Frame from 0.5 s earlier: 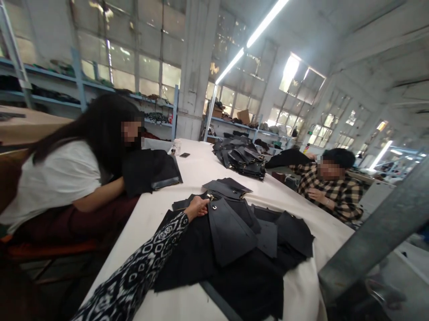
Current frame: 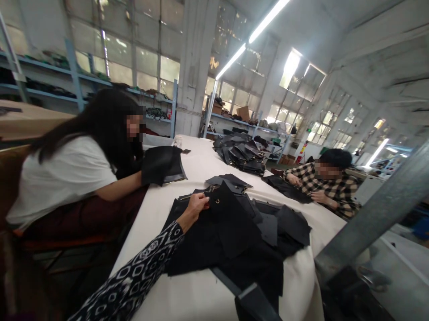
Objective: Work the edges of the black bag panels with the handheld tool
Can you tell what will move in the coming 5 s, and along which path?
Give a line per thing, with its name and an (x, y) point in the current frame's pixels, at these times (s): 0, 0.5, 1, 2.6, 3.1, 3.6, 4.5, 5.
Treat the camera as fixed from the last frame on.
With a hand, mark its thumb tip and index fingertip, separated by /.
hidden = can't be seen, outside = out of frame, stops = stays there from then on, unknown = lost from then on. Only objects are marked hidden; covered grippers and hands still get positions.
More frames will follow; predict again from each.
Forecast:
black handheld trimmer: hidden (234, 311) (232, 303) hidden hidden hidden (202, 294) (287, 314)
black zippered bag panel: (218, 234) (200, 267) (191, 300) (195, 284) (195, 285) (197, 270) (184, 280) (189, 285)
left hand: (211, 198)/(208, 202) (192, 236)/(193, 234) (190, 261)/(192, 256) outside (153, 301)/(153, 285) outside/(157, 295) outside (223, 255)/(224, 259)

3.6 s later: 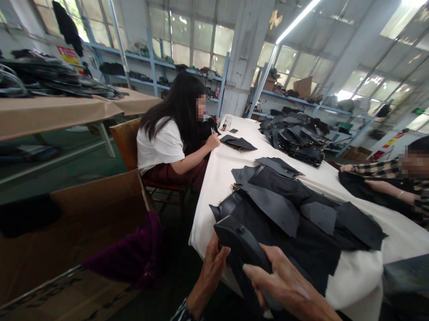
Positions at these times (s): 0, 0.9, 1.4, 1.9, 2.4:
black handheld trimmer: hidden (272, 236) (350, 284) (324, 258) (344, 266)
black zippered bag panel: (258, 223) (245, 227) (245, 233) (248, 229) (245, 232)
left hand: (231, 243)/(231, 227) (226, 246)/(223, 247) (275, 222)/(277, 225) (287, 225)/(279, 235) (287, 225)/(281, 233)

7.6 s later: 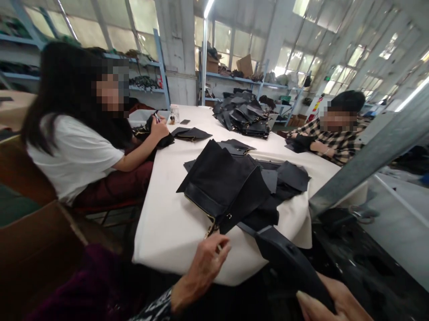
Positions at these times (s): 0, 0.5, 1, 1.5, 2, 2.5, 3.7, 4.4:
black handheld trimmer: hidden (269, 248) (258, 251) (276, 244) (263, 229) (231, 227) (257, 282) (255, 278)
black zippered bag panel: (221, 185) (221, 186) (235, 193) (236, 196) (235, 197) (250, 196) (251, 216) (243, 215)
left hand: (227, 241)/(229, 244) (210, 206)/(209, 217) (222, 214)/(214, 238) (225, 215)/(214, 240) (211, 207)/(208, 219) (206, 206)/(208, 199) (225, 253)/(235, 250) (224, 252)/(234, 242)

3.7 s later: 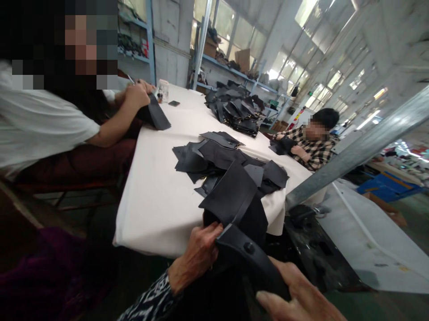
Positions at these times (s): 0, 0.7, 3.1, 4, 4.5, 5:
black handheld trimmer: (249, 257) (249, 253) hidden hidden (203, 173) (206, 177)
black zippered bag panel: (233, 207) (227, 205) (176, 122) stops
black zippered bag panel: hidden hidden (222, 157) (222, 183) (221, 179) (225, 178)
left hand: (216, 235)/(226, 233) (217, 234)/(226, 226) (213, 132)/(206, 132) (195, 178)/(198, 171) (195, 180)/(202, 169) (198, 179)/(202, 168)
right hand: (258, 297)/(254, 278) (257, 286)/(255, 286) unknown

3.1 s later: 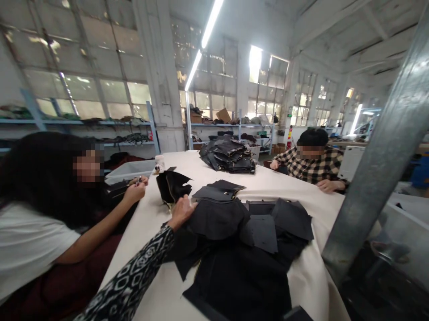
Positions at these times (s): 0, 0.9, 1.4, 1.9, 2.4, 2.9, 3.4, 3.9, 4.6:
black handheld trimmer: hidden hidden (169, 287) (174, 296) (220, 293) (218, 286) (217, 256) (211, 260) outside
black zippered bag panel: (214, 223) (213, 277) (205, 278) (211, 275) (203, 320) outside outside outside outside
left hand: (195, 197)/(189, 199) (173, 283)/(179, 265) (171, 292)/(180, 264) (173, 288)/(181, 263) outside (194, 268)/(200, 262) (192, 287)/(203, 268) (192, 288)/(204, 266) (195, 291)/(203, 264)

